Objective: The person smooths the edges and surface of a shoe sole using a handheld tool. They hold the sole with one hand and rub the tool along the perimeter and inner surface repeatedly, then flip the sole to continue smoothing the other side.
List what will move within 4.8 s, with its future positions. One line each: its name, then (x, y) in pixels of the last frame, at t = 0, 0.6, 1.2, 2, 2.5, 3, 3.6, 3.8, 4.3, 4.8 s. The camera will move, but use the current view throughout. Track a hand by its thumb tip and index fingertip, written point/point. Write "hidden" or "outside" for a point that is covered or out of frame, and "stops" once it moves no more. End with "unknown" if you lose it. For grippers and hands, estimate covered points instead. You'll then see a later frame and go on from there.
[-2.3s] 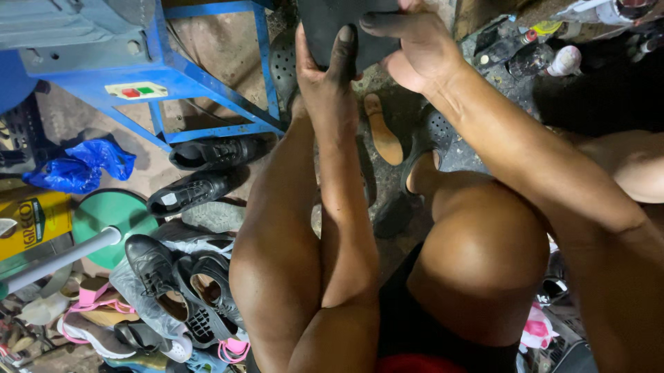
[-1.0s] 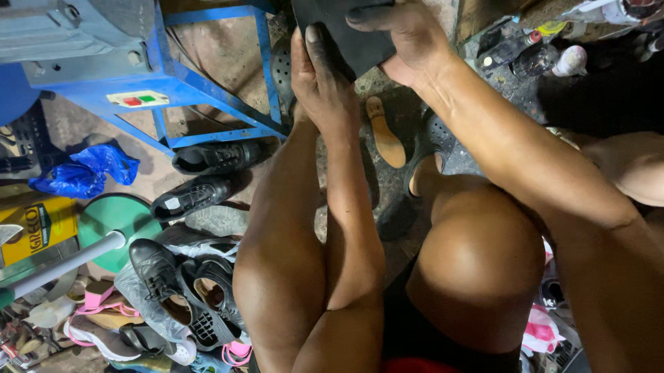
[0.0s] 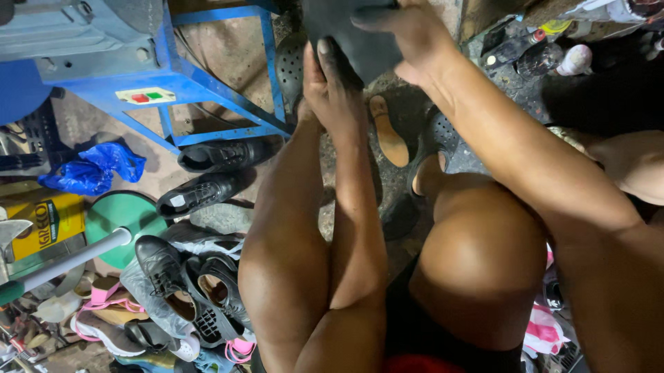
black rubber sole piece: (353, 33) (356, 32) (359, 45) (370, 44) (374, 47) (376, 30) (370, 35) (367, 18) (370, 27) (412, 46)
left hand: (322, 46)/(337, 38) (324, 40)/(337, 25) (332, 52)/(343, 51) (359, 32)/(350, 17) (361, 33)/(335, 2) (348, 26)/outside (346, 31)/outside (343, 22)/outside (350, 35)/outside (363, 31)/(352, 1)
right hand: (361, 23)/outside (364, 23)/outside (364, 27)/(360, 9) (383, 22)/(372, 8) (377, 23)/(369, 4) (385, 31)/outside (388, 19)/outside (377, 3)/outside (382, 11)/outside (423, 47)/(405, 25)

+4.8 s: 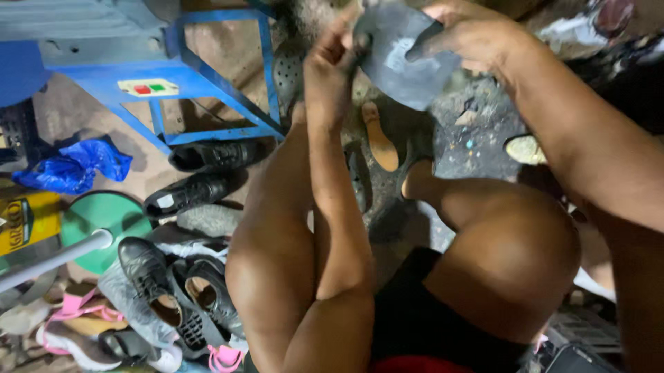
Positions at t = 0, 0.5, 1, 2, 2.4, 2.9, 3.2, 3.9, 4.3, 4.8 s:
black rubber sole piece: (406, 55) (384, 1) outside outside outside (420, 63) (398, 33) (392, 37) stops
left hand: (361, 39)/(351, 11) (376, 31)/(358, 8) (364, 19)/outside outside (357, 8)/(364, 0) (399, 42)/(390, 29) (379, 25)/(375, 20) (372, 8)/outside (372, 10)/outside (374, 19)/outside
right hand: (415, 56)/(399, 35) (401, 26)/(392, 24) (394, 7)/outside outside outside (428, 12)/(419, 5) (406, 17)/outside outside (397, 2)/outside (398, 13)/outside

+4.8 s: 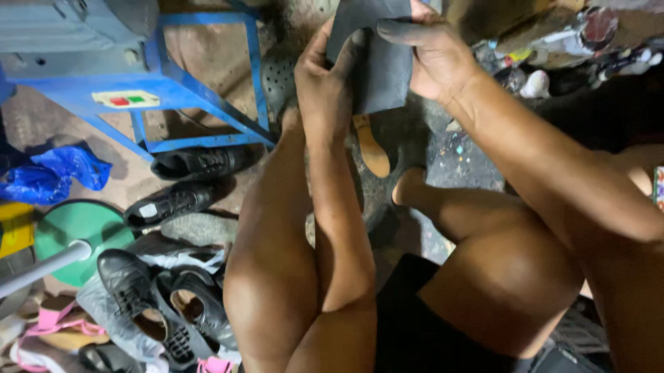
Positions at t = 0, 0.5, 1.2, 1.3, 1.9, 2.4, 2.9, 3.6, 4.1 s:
black rubber sole piece: (375, 54) (380, 46) (370, 44) (369, 36) (372, 50) (378, 49) (368, 45) outside (385, 4)
left hand: (358, 36)/(350, 12) (363, 19)/outside (350, 26)/(342, 2) (351, 22)/outside (357, 36)/(351, 16) (360, 28)/(353, 2) (349, 27)/(341, 6) (312, 57)/(335, 45) (364, 21)/outside
right hand: (383, 29)/(373, 7) (387, 10)/outside (370, 15)/(361, 1) (369, 10)/outside (375, 30)/outside (383, 14)/(366, 2) (369, 14)/(356, 5) outside (393, 22)/outside

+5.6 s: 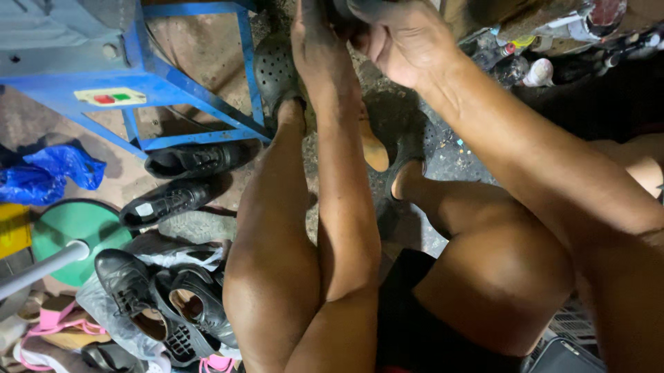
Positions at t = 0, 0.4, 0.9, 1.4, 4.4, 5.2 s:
black rubber sole piece: (344, 10) (355, 19) (357, 13) (350, 15) (344, 16) (374, 17)
left hand: outside (320, 22)/(342, 3) (313, 8)/outside (329, 13)/outside (308, 8)/outside (321, 5)/outside
right hand: outside (364, 31)/(359, 9) (367, 13)/outside unknown

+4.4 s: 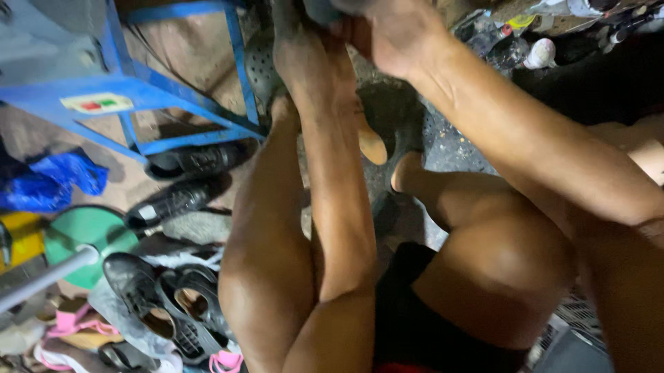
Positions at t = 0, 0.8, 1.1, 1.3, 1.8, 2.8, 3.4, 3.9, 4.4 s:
black rubber sole piece: (323, 10) (353, 10) (350, 23) (356, 32) (359, 24) (338, 18) (342, 38) (337, 28) (355, 31)
left hand: (286, 5)/outside (300, 1)/outside (300, 22)/outside (310, 26)/outside (314, 11)/outside (287, 1)/outside (308, 28)/outside (312, 10)/outside (328, 17)/outside

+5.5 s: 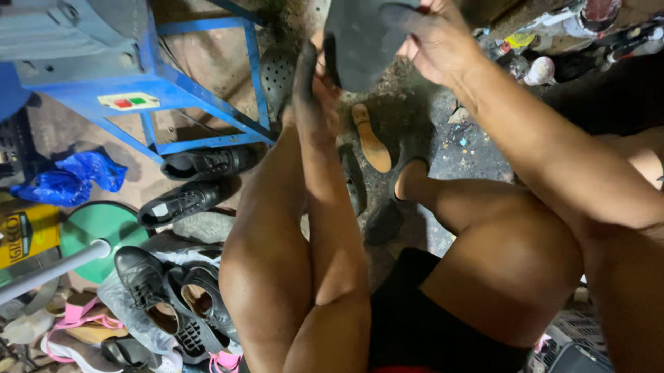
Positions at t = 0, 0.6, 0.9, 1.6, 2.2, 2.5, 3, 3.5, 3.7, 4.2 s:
black rubber sole piece: (365, 39) (341, 36) (348, 30) (327, 24) (328, 23) (371, 41) (416, 133) (413, 202) (389, 214) (389, 214)
black leather shoe: (353, 182) (353, 182) (353, 182) (353, 182) (353, 182) (353, 182) (353, 182) (353, 182) (353, 182) (357, 147)
left hand: (310, 53)/(321, 34) (328, 53)/(316, 35) (334, 38)/(326, 16) (312, 29)/(300, 3) (319, 30)/(306, 8) (259, 87)/(266, 73) (136, 95)/(182, 103) (311, 100)/(310, 103) (341, 144)/(333, 141) (348, 135)/(346, 125)
right hand: (383, 14)/(384, 2) (355, 18)/(344, 2) (371, 34)/(364, 14) (359, 10)/(358, 6) (358, 15)/(363, 10) (412, 27)/(398, 11) (459, 140)/(446, 125) (443, 190)/(418, 185) (439, 192)/(413, 155) (450, 162)/(431, 134)

